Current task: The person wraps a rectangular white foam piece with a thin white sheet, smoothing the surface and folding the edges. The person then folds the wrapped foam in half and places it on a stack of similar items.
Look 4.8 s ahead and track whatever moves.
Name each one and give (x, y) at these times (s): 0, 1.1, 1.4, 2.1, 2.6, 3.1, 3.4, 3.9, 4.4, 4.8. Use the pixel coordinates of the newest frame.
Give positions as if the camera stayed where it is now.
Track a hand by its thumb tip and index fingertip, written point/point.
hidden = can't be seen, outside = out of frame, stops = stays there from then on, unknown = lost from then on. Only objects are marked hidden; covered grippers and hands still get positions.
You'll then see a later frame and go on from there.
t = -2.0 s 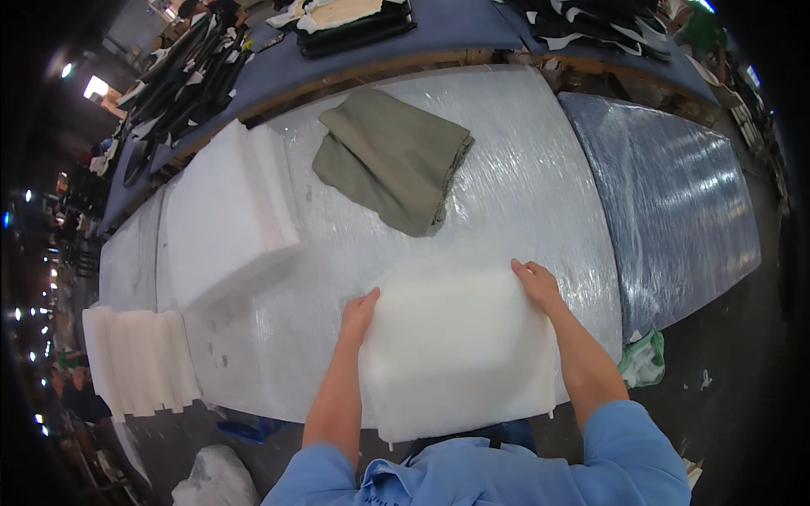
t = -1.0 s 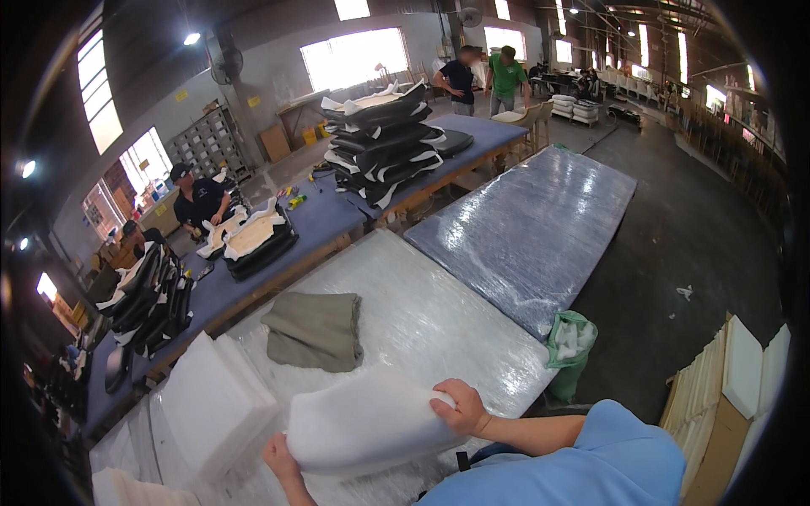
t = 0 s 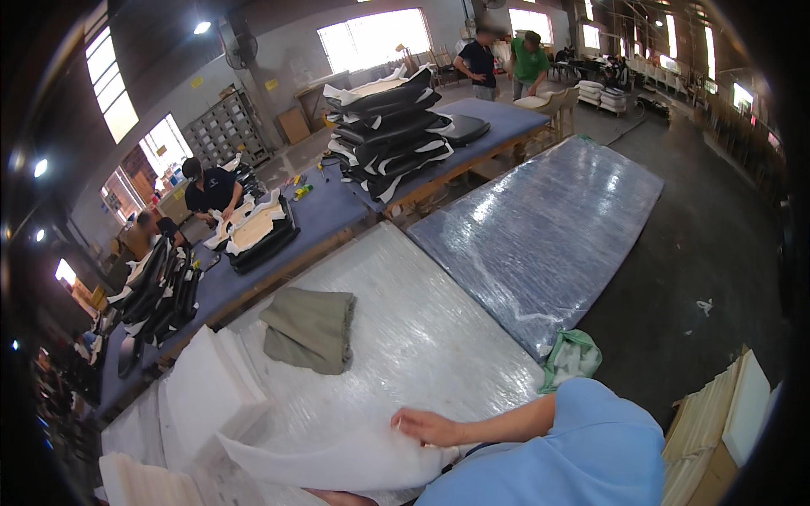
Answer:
foam piece wrapped in white batting sheet: (348, 462) (339, 477) (344, 478) (344, 481) (346, 480) (345, 478) (340, 477) (339, 482) (345, 484) (344, 491)
left hand: (311, 477)/(301, 465) (316, 472)/(286, 465) (321, 473)/(296, 462) (337, 468)/(306, 452) (277, 481)/(259, 477) (274, 459)/(258, 450) (385, 484)/(361, 469) (396, 491)/(384, 477) (407, 498)/(398, 490) (310, 487)/(281, 482)
right hand: (396, 429)/(392, 425) (338, 486)/(333, 487) (306, 456)/(308, 463) (319, 462)/(318, 459) (325, 458)/(330, 466) (322, 453)/(331, 462) (322, 457)/(333, 465) (328, 464)/(328, 466) (314, 475)/(326, 479) (314, 473)/(324, 473)

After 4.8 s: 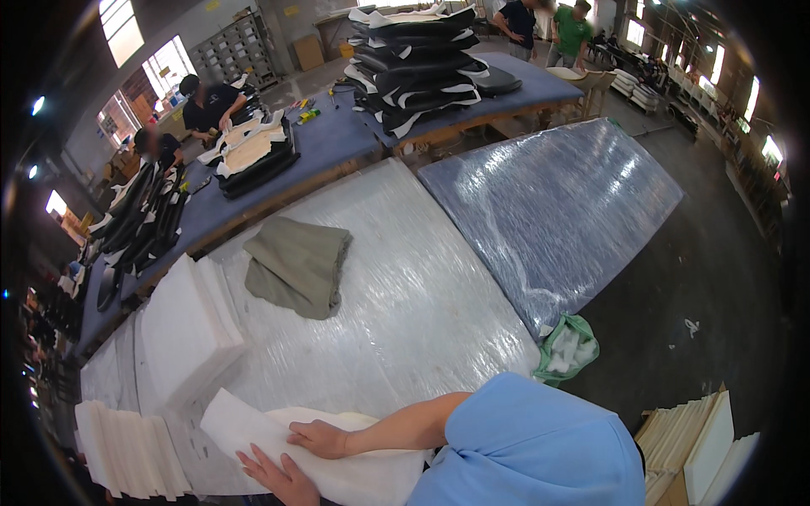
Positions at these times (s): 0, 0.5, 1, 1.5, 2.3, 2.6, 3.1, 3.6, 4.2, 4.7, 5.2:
foam piece wrapped in white batting sheet: (319, 460) (316, 463) (315, 450) (310, 452) (308, 459) (310, 458) (314, 463) (323, 451) (320, 459) (334, 467) (326, 452)
left hand: (283, 455)/(252, 447) (289, 459)/(260, 443) (312, 463)/(276, 449) (325, 462)/(282, 443) (287, 449)/(249, 437) (295, 457)/(255, 441) (293, 466)/(250, 452) (294, 453)/(254, 439) (257, 434)/(224, 423) (260, 442)/(225, 431) (255, 429)/(227, 417)
right hand: (288, 439)/(298, 438) (296, 450)/(311, 451) (313, 451)/(325, 449) (285, 434)/(295, 439) (288, 442)/(305, 444) (290, 443)/(311, 445) (384, 401)/(388, 396) (263, 402)/(271, 409) (259, 421)/(275, 423) (369, 415)/(368, 407) (225, 412)/(244, 417)

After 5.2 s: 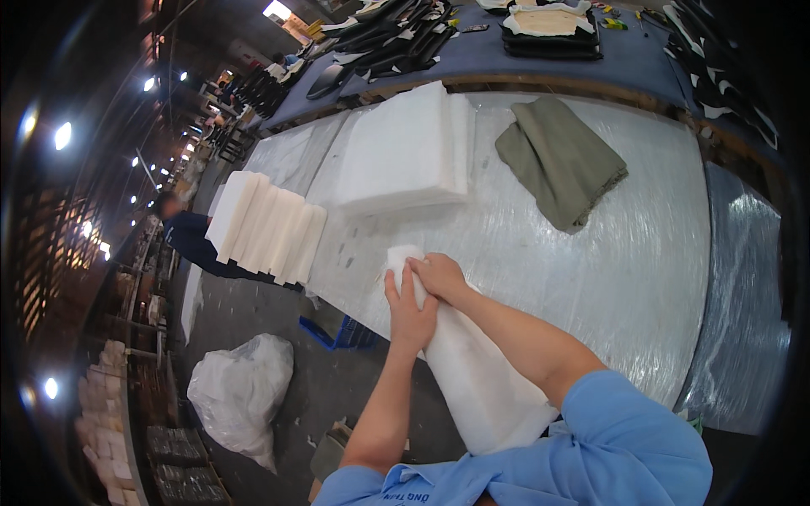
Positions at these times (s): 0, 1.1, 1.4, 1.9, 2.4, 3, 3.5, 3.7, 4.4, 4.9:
foam piece wrapped in white batting sheet: (471, 359) (466, 357) (459, 365) (460, 367) (460, 368) (467, 361) (468, 368) (470, 369) (482, 365) (491, 369)
left hand: (428, 296)/(407, 266) (413, 278)/(404, 257) (405, 285)/(396, 266) (406, 280)/(397, 261) (404, 279)/(393, 260) (472, 385)/(479, 361) (470, 380)/(474, 358) (479, 393)/(486, 370) (500, 405)/(505, 391) (513, 400)/(513, 381)
right hand: (407, 259)/(421, 271) (455, 282)/(467, 290) (430, 299)/(441, 310) (435, 304)/(445, 313) (455, 317)/(461, 329) (470, 332)/(480, 341) (485, 378)/(489, 386) (496, 373)/(503, 375) (543, 360)/(540, 356) (521, 403)/(530, 408)

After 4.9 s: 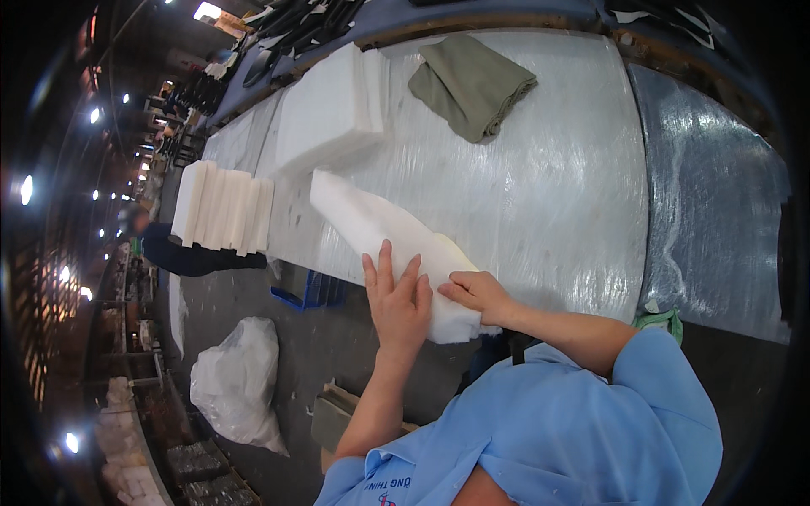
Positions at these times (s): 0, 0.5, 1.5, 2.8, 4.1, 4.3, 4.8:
foam piece wrapped in white batting sheet: (400, 256) (400, 254) (447, 246) (424, 252) (408, 243) (404, 243) (398, 256)
small white batting scrap: hidden (496, 286) (598, 290) hidden hidden hidden hidden
left hand: (424, 281)/(421, 262) (435, 290)/(433, 270) (447, 274)/(435, 251) (438, 284)/(429, 272) (456, 306)/(439, 256) (463, 311)/(433, 261) (438, 317)/(409, 279)
right hand: (441, 289)/(457, 297) (491, 262)/(497, 264) (618, 279)/(620, 278) (639, 336)/(640, 333) (457, 299)/(463, 302) (447, 299)/(453, 305) (444, 292)/(444, 300)

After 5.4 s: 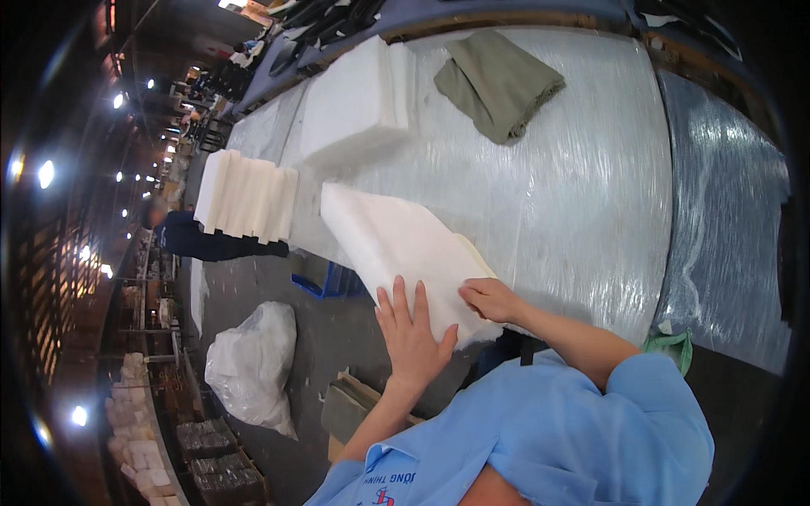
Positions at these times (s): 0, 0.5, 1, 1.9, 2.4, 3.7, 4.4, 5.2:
foam piece wrapped in white batting sheet: (408, 259) (409, 257) (409, 257) (419, 245) (407, 254) (408, 266) (405, 268) (416, 265)
left hand: (453, 327)/(420, 285) (417, 311)/(383, 273) (426, 297)/(394, 263) (424, 300)/(400, 264) (423, 300)/(401, 264) unknown
right hand: (459, 289)/(467, 303) (449, 278)/(457, 286) (425, 277)/(436, 289) (437, 253)/(445, 264) (419, 241)/(425, 250) (395, 234)/(403, 248) (424, 244)/(425, 247) (371, 198)/(367, 189)

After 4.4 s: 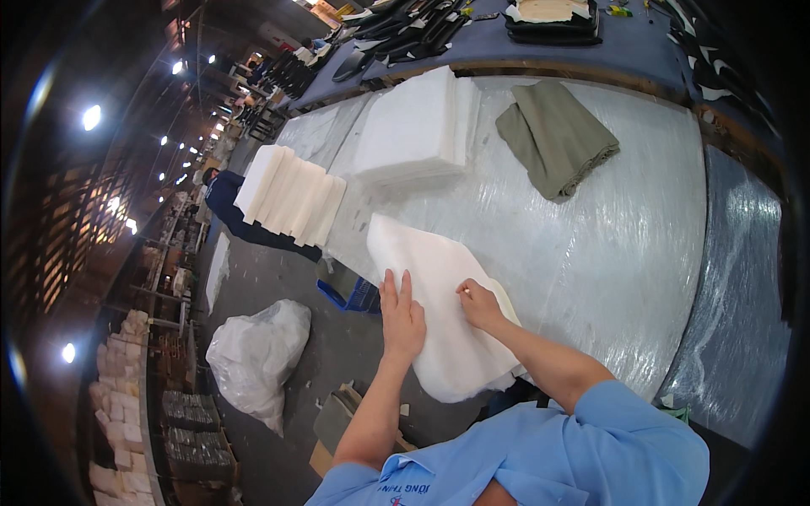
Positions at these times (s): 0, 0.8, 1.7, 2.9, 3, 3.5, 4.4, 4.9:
left hand: (416, 302)/(408, 272) (432, 296)/(411, 263) (395, 262)/(385, 241) (390, 243)/(388, 231) (383, 251)/(380, 238) (397, 233)/(391, 224) (395, 234)/(381, 223) (387, 258)/(417, 247)
right hand: (462, 286)/(462, 289) (421, 233)/(419, 224) (401, 247)/(413, 258) (429, 252)/(437, 262) (411, 269)/(419, 281) (445, 296)/(455, 304) (474, 302)/(468, 293) (442, 259)/(436, 253)

